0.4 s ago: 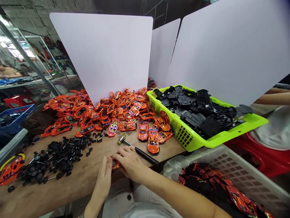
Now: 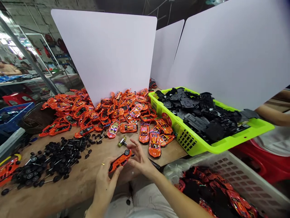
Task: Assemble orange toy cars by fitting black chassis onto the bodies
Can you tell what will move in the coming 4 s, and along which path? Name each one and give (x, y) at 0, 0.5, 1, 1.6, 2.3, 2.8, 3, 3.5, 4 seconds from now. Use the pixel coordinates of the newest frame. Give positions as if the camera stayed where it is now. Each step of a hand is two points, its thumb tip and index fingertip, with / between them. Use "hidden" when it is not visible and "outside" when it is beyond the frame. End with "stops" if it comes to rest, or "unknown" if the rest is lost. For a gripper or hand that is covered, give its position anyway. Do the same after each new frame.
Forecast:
assembled orange toy car: (120, 161) (123, 164) (125, 165) (131, 164) (149, 123) (145, 126) stops
left hand: (121, 165)/(119, 159) (121, 162)/(121, 161) (121, 164)/(121, 162) (128, 166)/(127, 162) (129, 210)/(134, 197) (118, 164)/(121, 162) (107, 138)/(110, 138) (106, 133)/(106, 130) (132, 129)/(134, 123)
right hand: (127, 162)/(127, 143) (124, 162)/(121, 150) (122, 162)/(125, 159) (132, 173)/(131, 159) (151, 116)/(153, 111) (119, 165)/(112, 164) (116, 138)/(111, 138) (124, 136)/(120, 133) (149, 139)/(151, 128)

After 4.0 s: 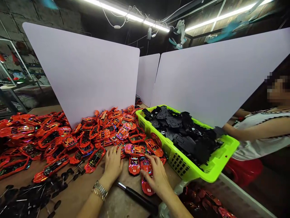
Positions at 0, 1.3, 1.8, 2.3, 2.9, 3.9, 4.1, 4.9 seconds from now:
bunch of assembled orange toy cars: (145, 162) (145, 162) (144, 158) (141, 157) (141, 158) (152, 152) (150, 150) outside
left hand: (121, 158)/(123, 149) (172, 128)/(173, 119) (133, 155)/(131, 144) (136, 150)/(133, 150) (143, 158)/(134, 151) (146, 148)/(143, 141) (144, 145)/(141, 140) outside
right hand: (142, 170)/(143, 155) (199, 138)/(193, 130) (142, 177)/(145, 155) (151, 156)/(153, 150) (147, 158)/(153, 145) (168, 156)/(162, 149) (165, 153)/(157, 144) outside

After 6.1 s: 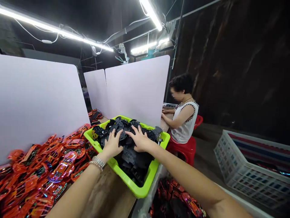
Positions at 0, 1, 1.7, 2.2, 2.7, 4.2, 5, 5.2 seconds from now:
handful of black chassis plates: (125, 136) (121, 132) (91, 202) (94, 209) (97, 206) stops
handful of black chassis plates: hidden hidden hidden hidden (132, 158) outside outside outside
left hand: (121, 147)/(122, 131) (114, 136)/(120, 126) outside/(81, 202) (76, 213)/(82, 193) (133, 162)/(128, 145) outside/(35, 213) outside unknown
right hand: (136, 149)/(125, 132) (129, 135)/(119, 127) outside/(76, 206) outside/(87, 195) (142, 177)/(126, 156) outside/(77, 206) outside outside

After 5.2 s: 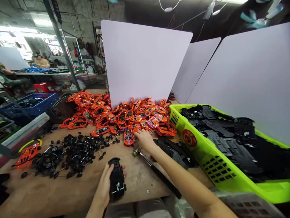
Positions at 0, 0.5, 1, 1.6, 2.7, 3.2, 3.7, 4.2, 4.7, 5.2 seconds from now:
black car chassis: (116, 179) (121, 169) (125, 175) (114, 170) (122, 161) (130, 158) (131, 172) (135, 181) (127, 172) (131, 173)
orange car body shell: (129, 136) (129, 136) (129, 136) (122, 137) (129, 158) (135, 154) (132, 169) (136, 181) (128, 176) (130, 177)
axle with black wheels: hidden (124, 151) (124, 161) (111, 158) hidden hidden hidden hidden hidden hidden
left hand: (118, 163)/(119, 162) (122, 161)/(121, 155) (119, 158)/(122, 156) (111, 161)/(114, 157) (111, 153)/(120, 146) (120, 149)/(133, 144) (131, 157)/(128, 153) (138, 167)/(135, 164) (129, 174)/(128, 172) (130, 173)/(130, 173)
right hand: (134, 140)/(133, 141) (127, 148)/(124, 149) (127, 162)/(126, 159) (128, 137)/(125, 137) (127, 157)/(124, 150) (134, 157)/(132, 147) (133, 169)/(134, 158) (135, 166)/(132, 161) (136, 170)/(135, 161) (132, 177)/(130, 163)

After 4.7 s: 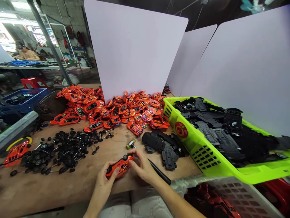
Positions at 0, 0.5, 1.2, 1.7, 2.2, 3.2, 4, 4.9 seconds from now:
small mallet with black handle: (149, 161) (149, 161) (149, 161) (149, 161) (149, 161) hidden (143, 159) (149, 170)
black car chassis: (118, 165) (122, 166) (118, 162) (120, 169) (121, 167) (112, 165) (121, 169) (123, 167)
orange car body shell: (120, 168) (122, 169) (119, 165) (122, 172) (122, 168) (112, 167) (122, 174) (124, 170)
left hand: (120, 167)/(119, 165) (121, 166)/(121, 165) (119, 166)/(112, 158) (123, 172)/(121, 166) (120, 171)/(121, 168) (113, 167)/(110, 166) (119, 177)/(121, 164) (123, 173)/(124, 163)
right hand: (127, 163)/(127, 154) (123, 169)/(121, 157) (123, 162)/(122, 160) (124, 169)/(121, 157) (121, 169)/(124, 165) (113, 172)/(114, 163) (138, 166)/(134, 155) (145, 172)/(139, 158)

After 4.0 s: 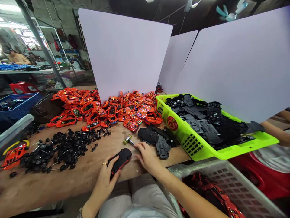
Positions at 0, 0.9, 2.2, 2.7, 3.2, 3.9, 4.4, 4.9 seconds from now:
small mallet with black handle: (140, 151) (144, 158) (147, 150) stops
handful of black chassis plates: (157, 140) (157, 140) (157, 140) (157, 140) (157, 140) (154, 136) (136, 135) (138, 133)
handful of black chassis plates: (149, 136) (149, 136) (149, 136) (149, 136) (149, 136) (146, 134) (129, 133) (131, 131)
black car chassis: (120, 161) (122, 160) (121, 157) (129, 151) (133, 154) (179, 156) (161, 138) (167, 138)
orange car body shell: (121, 165) (122, 163) (122, 158) (129, 154) (133, 155) (180, 156) (162, 137) (167, 137)
right hand: (135, 157)/(131, 148) (142, 161)/(135, 150) (126, 161)/(125, 143) (142, 150)/(134, 142) (135, 150)/(135, 149) (179, 151)/(186, 140) (159, 131)/(160, 125) (157, 135)/(154, 130)

